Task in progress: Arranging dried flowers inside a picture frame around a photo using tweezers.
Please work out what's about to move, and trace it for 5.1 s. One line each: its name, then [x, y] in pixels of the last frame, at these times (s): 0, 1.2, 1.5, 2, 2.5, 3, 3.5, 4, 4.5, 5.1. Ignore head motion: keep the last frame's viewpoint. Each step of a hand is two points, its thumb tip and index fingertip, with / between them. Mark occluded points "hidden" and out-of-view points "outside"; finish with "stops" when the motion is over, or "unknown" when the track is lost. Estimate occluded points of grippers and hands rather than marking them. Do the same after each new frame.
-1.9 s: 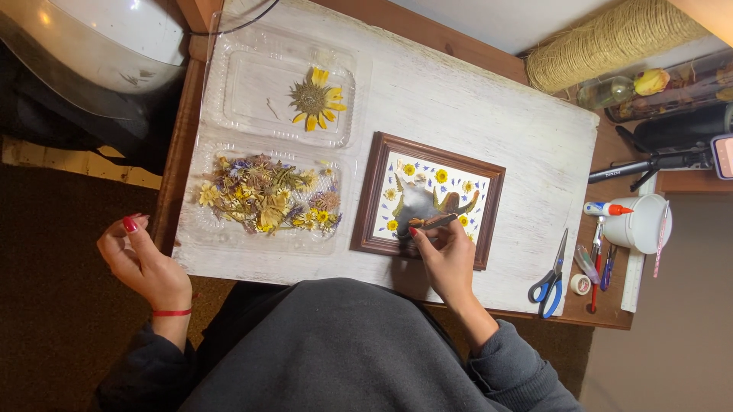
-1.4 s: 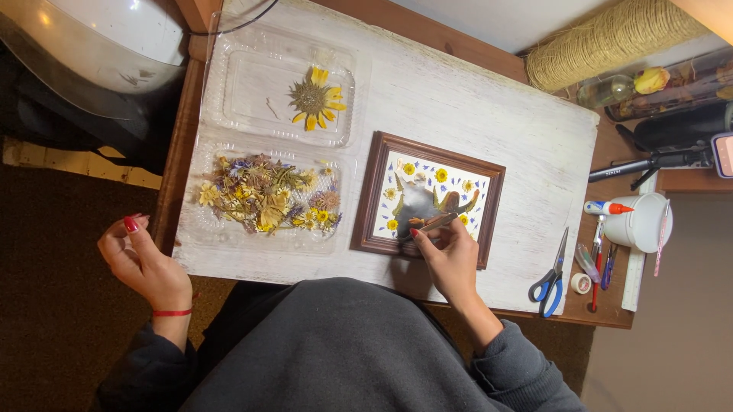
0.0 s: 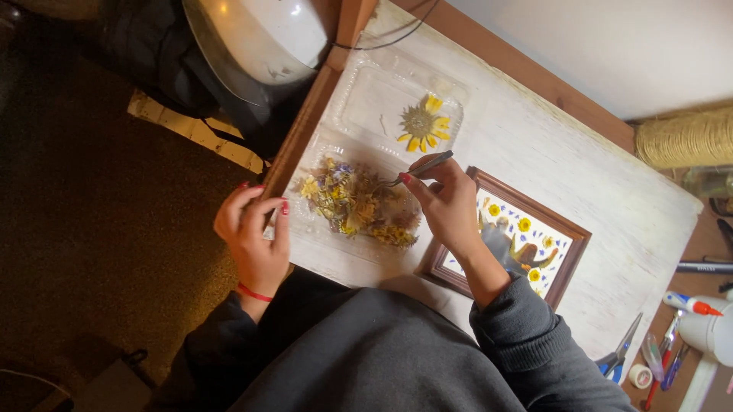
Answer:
curved metal tweezers: [421, 168] [456, 181] [451, 182] [456, 181] [445, 179] [445, 178] [464, 190] [467, 188] [451, 189] [446, 163]
left hand: [280, 206]/[273, 200] [352, 188]/[344, 178] [354, 183]/[346, 170] [365, 198]/[365, 178] [359, 199]/[359, 178] [342, 196]/[338, 176] [274, 184]/[265, 175] [236, 182]/[235, 177] [241, 183]/[242, 186] [251, 177]/[249, 200]
right hand: [406, 177]/[415, 170] [441, 187]/[447, 184] [436, 191]/[444, 187] [445, 191]/[460, 184] [438, 190]/[449, 182] [437, 191]/[446, 183] [452, 199]/[464, 193] [455, 196]/[466, 194] [437, 194]/[448, 190] [431, 171]/[440, 164]

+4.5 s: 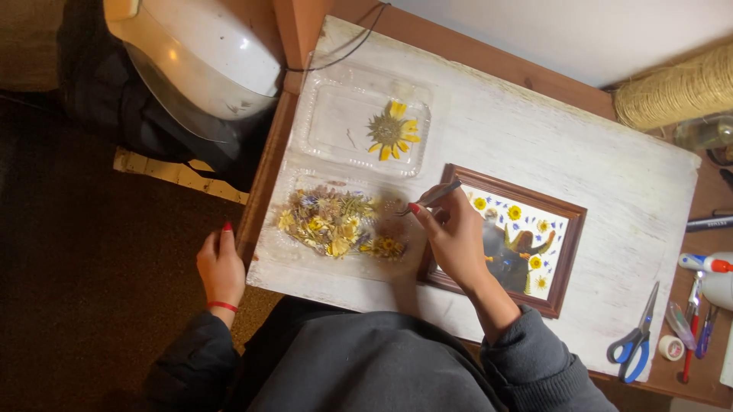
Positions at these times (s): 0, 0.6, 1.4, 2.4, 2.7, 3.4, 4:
curved metal tweezers: [431, 199] [419, 174] [434, 188] [430, 192] [395, 166] [377, 173] [390, 172]
left hand: [226, 226]/[230, 228] [233, 220]/[237, 241] [230, 216]/[230, 236] [228, 216]/[229, 240] stops
right hand: [416, 207]/[428, 201] [405, 186]/[414, 176] [423, 199]/[432, 192] [419, 201]/[426, 190] [383, 176]/[391, 169] [373, 179]/[375, 171] [386, 178]/[391, 173]

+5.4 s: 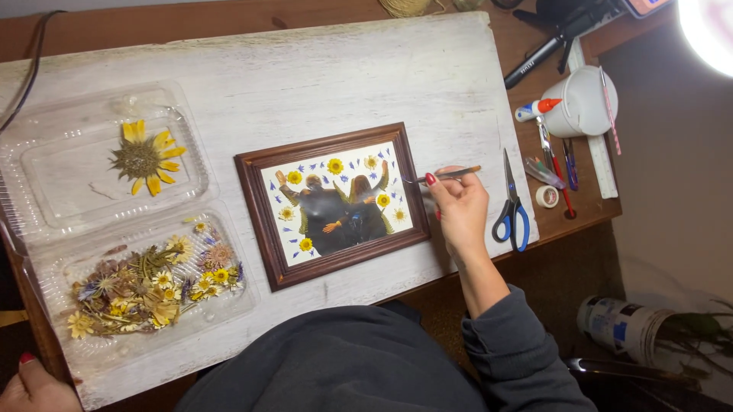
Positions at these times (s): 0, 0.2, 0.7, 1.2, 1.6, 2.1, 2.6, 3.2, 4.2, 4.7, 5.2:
curved metal tweezers: [447, 176] [424, 164] [410, 156] [399, 127] [386, 127] [381, 127] [388, 121] [427, 129] [278, 203] [192, 227] [188, 235]
tiny blue dried petal: [407, 180] [388, 176] [381, 170] [373, 159] [368, 160] [369, 159] hidden hidden hidden hidden hidden
left hand: [5, 376]/[26, 367] [40, 370]/[60, 358] [40, 375]/[65, 367] [42, 373]/[60, 372] [42, 373]/[61, 378] [42, 372]/[65, 375] [38, 377]/[59, 385] [36, 374]/[61, 389] [18, 383]/[43, 396] [19, 383]/[46, 402] [14, 386]/[41, 403]
right hand: [432, 179]/[439, 174] [411, 172]/[416, 165] [397, 166]/[403, 158] [392, 137]/[397, 130] [382, 140]/[388, 136] [381, 140]/[381, 131] [383, 142]/[386, 129] [426, 132]/[428, 131] [275, 217]/[270, 208] [189, 246]/[196, 231] [186, 254]/[206, 236]

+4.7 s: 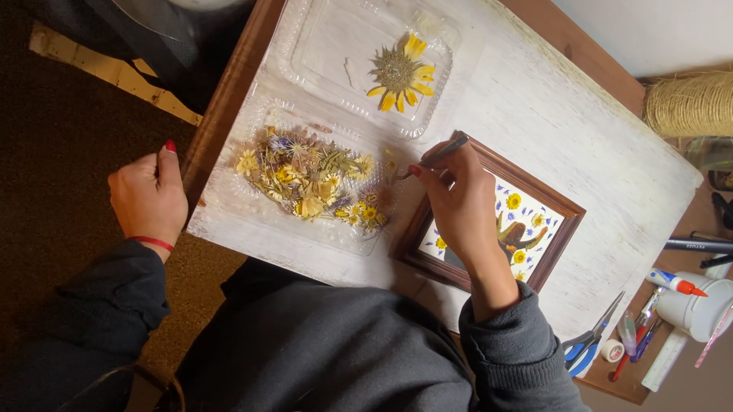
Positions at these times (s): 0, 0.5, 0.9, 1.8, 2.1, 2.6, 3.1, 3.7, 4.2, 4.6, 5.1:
curved metal tweezers: [435, 157] [422, 159] [421, 160] [426, 161] [435, 161] [424, 160] [472, 179] [552, 337] stops
tiny blue dried petal: hidden hidden hidden hidden hidden [383, 180] [419, 186] [531, 298] [532, 302] stops
right hand: [418, 169]/[433, 162] [407, 172]/[432, 171] [406, 172]/[427, 169] [408, 174]/[424, 165] [417, 172]/[431, 164] [407, 170]/[423, 163] [449, 188]/[462, 181] [545, 326]/[549, 332] [543, 327]/[543, 334] [547, 328]/[547, 335] [550, 327]/[543, 329]

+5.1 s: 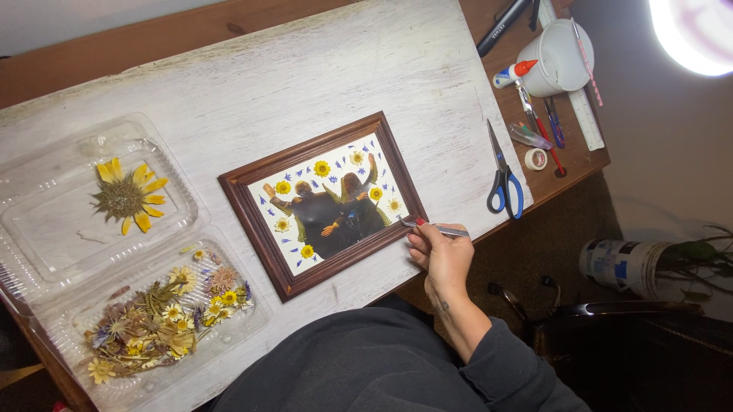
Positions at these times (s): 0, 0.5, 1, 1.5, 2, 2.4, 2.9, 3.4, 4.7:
curved metal tweezers: [436, 229] [441, 218] [431, 216] [433, 217] [435, 210] [435, 197] [437, 189] [427, 186] [144, 269]
left hand: [11, 394]/[34, 387] [57, 405]/[77, 397] outside/[83, 393] outside/[83, 397] outside outside [60, 409]/[76, 403] [67, 403]/[76, 392] outside
right hand: [424, 221]/[426, 225] [430, 213]/[436, 215] [420, 216]/[426, 215] [421, 215]/[427, 216] [429, 206]/[426, 207] [434, 195]/[425, 199] [435, 186]/[427, 186] [427, 184]/[416, 189] [146, 291]/[147, 274]

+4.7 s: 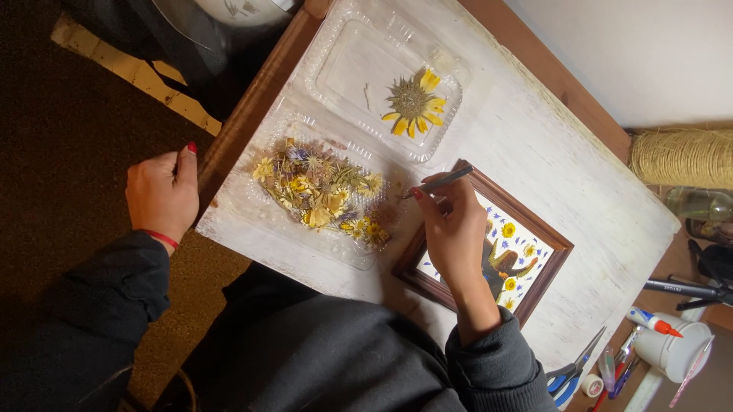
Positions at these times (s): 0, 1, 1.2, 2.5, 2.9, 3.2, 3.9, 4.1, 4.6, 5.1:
curved metal tweezers: [439, 182] [418, 179] [417, 177] [524, 173] [526, 180] [527, 184] [525, 186] [524, 186] [560, 193] [617, 224]
tiny blue dried petal: hidden hidden [388, 197] [482, 184] [485, 188] [483, 190] [482, 191] [481, 192] [477, 192] hidden
right hand: [420, 192]/[430, 185] [407, 192]/[414, 184] [405, 190]/[413, 180] [505, 182]/[513, 176] [506, 187]/[514, 181] [507, 189]/[514, 184] [504, 189]/[513, 186] [504, 190]/[513, 187] [540, 200]/[548, 193] [621, 224]/[614, 225]

